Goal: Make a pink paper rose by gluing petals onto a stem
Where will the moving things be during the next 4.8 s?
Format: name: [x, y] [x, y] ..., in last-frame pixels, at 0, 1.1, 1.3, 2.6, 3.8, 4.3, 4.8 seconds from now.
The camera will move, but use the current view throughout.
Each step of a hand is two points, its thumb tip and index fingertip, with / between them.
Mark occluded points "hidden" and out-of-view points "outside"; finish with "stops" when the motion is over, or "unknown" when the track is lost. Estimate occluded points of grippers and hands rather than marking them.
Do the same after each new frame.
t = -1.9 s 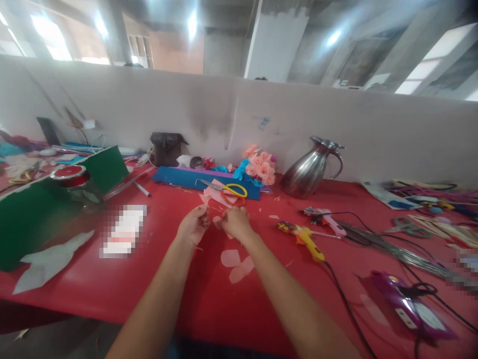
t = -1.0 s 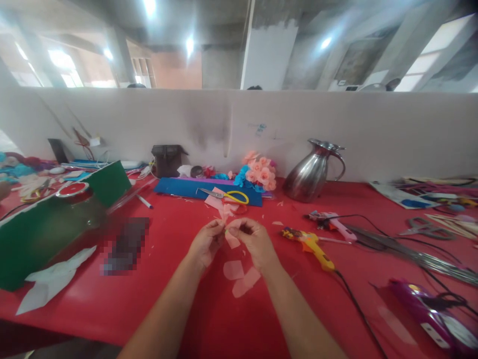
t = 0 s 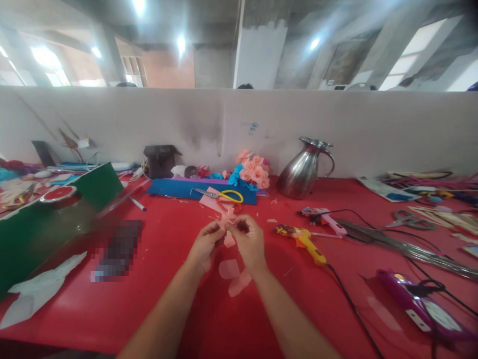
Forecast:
left hand: [228, 228]/[225, 231] [222, 222]/[221, 223] [223, 225]/[223, 222] [222, 227]/[226, 227] [225, 225]/[225, 225] [218, 223]/[218, 220] [224, 225]/[224, 224]
right hand: [227, 223]/[234, 226] [228, 224]/[227, 223] [230, 224]/[226, 223] [229, 225]/[226, 222] [229, 227]/[226, 223] [241, 219]/[240, 212] [225, 225]/[225, 224]

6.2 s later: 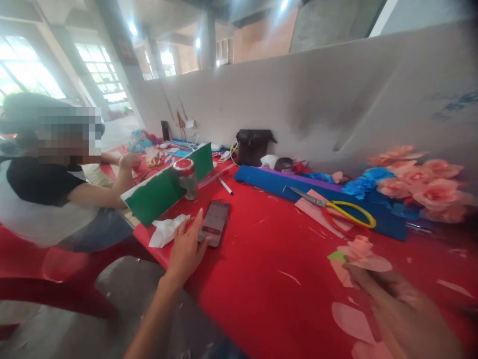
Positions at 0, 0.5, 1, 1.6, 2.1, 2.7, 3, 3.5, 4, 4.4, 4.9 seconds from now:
pink paper rose on a stem: hidden [364, 251] [379, 255] [400, 262] [361, 255] [355, 251] [336, 236] [347, 242] [371, 272] [372, 269] [368, 268]
left hand: [208, 235]/[201, 209] [210, 234]/[205, 209] [284, 283]/[290, 277] [408, 288]/[389, 274] [362, 268]/[358, 261] [358, 264]/[351, 262] [344, 251]/[333, 249] [352, 256]/[343, 253] [377, 279]/[376, 270] [369, 274]/[370, 267] [362, 271]/[364, 266]

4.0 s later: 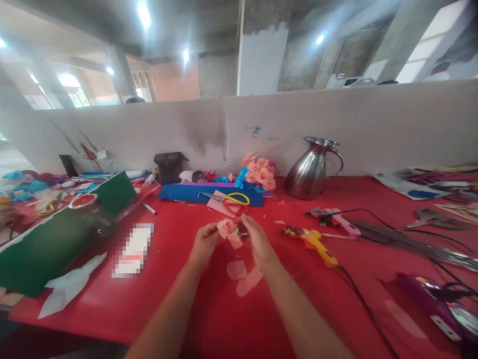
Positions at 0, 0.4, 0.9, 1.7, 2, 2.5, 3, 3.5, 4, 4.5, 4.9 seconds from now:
right hand: [243, 215]/[236, 224] [234, 224]/[235, 228] [230, 229]/[231, 228] [237, 222]/[236, 225] [235, 224]/[234, 226] [234, 221]/[235, 220] [235, 222]/[237, 222] [234, 221]/[235, 223] [239, 221]/[239, 225] [238, 224]/[236, 229] [237, 224]/[235, 226]

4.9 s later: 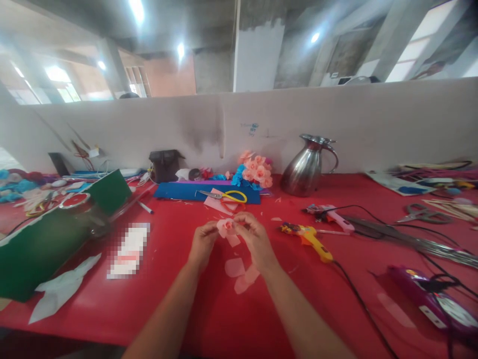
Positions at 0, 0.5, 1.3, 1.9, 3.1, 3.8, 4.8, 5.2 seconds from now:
pink paper rose on a stem: [226, 226] [225, 225] [227, 228] [222, 219] [223, 222] [224, 223] [221, 219] [221, 217]
right hand: [235, 222]/[233, 224] [232, 224]/[231, 228] [238, 220]/[235, 223] [224, 230]/[221, 228] [222, 233]/[221, 232] [230, 223]/[232, 233] [232, 224]/[230, 232] [225, 228]/[225, 225]

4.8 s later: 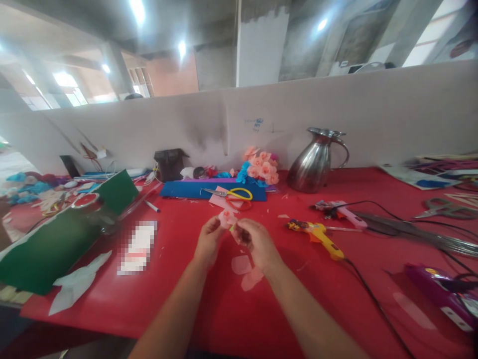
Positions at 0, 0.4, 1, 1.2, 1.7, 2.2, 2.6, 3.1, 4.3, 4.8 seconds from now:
yellow hot glue gun: [318, 232] [318, 232] [318, 232] [318, 232] [318, 232] [318, 232] [317, 234] [312, 229] [256, 239] [261, 239]
right hand: [238, 222]/[236, 230] [231, 226]/[231, 223] [231, 224]/[232, 223] [233, 222]/[233, 224] [243, 224]/[241, 222] [319, 237]/[321, 240] [318, 238]/[324, 249] [295, 233]/[292, 232] [252, 242]/[253, 237] [256, 244]/[256, 240]

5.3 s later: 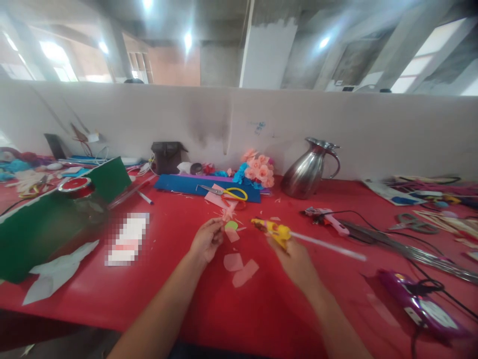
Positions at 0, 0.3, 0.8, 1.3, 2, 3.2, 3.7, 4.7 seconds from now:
pink paper rose on a stem: [229, 211] [230, 210] [247, 204] [251, 210] [242, 214] [244, 212] [245, 215] [246, 217]
yellow hot glue gun: [279, 232] [306, 229] [312, 234] stops
left hand: [226, 222]/[222, 222] [226, 220]/[222, 220] [249, 214]/[242, 214] [249, 225]/[246, 218] [242, 222]/[241, 222] [246, 222]/[244, 220] [249, 226]/[248, 223] [250, 227]/[249, 224]
right hand: [265, 239]/[264, 235] [303, 231]/[308, 240] [249, 217]/[244, 218] [250, 220]/[247, 222] [245, 227]/[241, 228] [253, 224]/[251, 225] [253, 222]/[253, 224] [249, 225]/[249, 223]

